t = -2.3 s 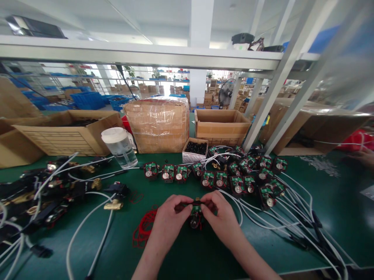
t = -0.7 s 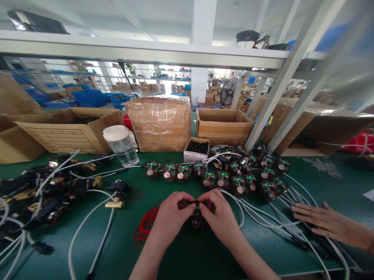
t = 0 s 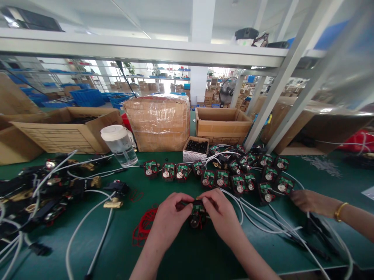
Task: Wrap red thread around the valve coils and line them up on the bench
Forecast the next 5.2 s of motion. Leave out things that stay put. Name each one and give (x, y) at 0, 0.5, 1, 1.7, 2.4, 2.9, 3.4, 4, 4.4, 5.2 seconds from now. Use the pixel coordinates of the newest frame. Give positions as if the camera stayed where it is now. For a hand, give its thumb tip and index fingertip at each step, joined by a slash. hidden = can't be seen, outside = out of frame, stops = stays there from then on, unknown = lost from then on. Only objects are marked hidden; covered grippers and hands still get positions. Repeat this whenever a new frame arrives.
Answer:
left hand: (191, 204)/(194, 203) (191, 204)/(194, 203) (192, 203)/(193, 202) (192, 204)/(193, 203) (192, 204)/(194, 202) (191, 205)/(195, 203) (189, 206)/(194, 203) (190, 208)/(195, 202) (189, 207)/(195, 202) (190, 215)/(192, 202)

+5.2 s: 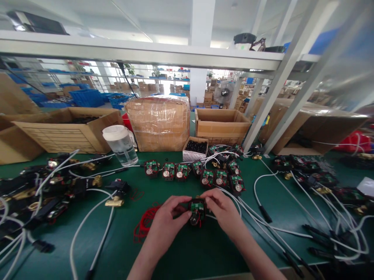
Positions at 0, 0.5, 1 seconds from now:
right hand: (207, 199)/(201, 200) (204, 206)/(201, 200) (208, 216)/(206, 215)

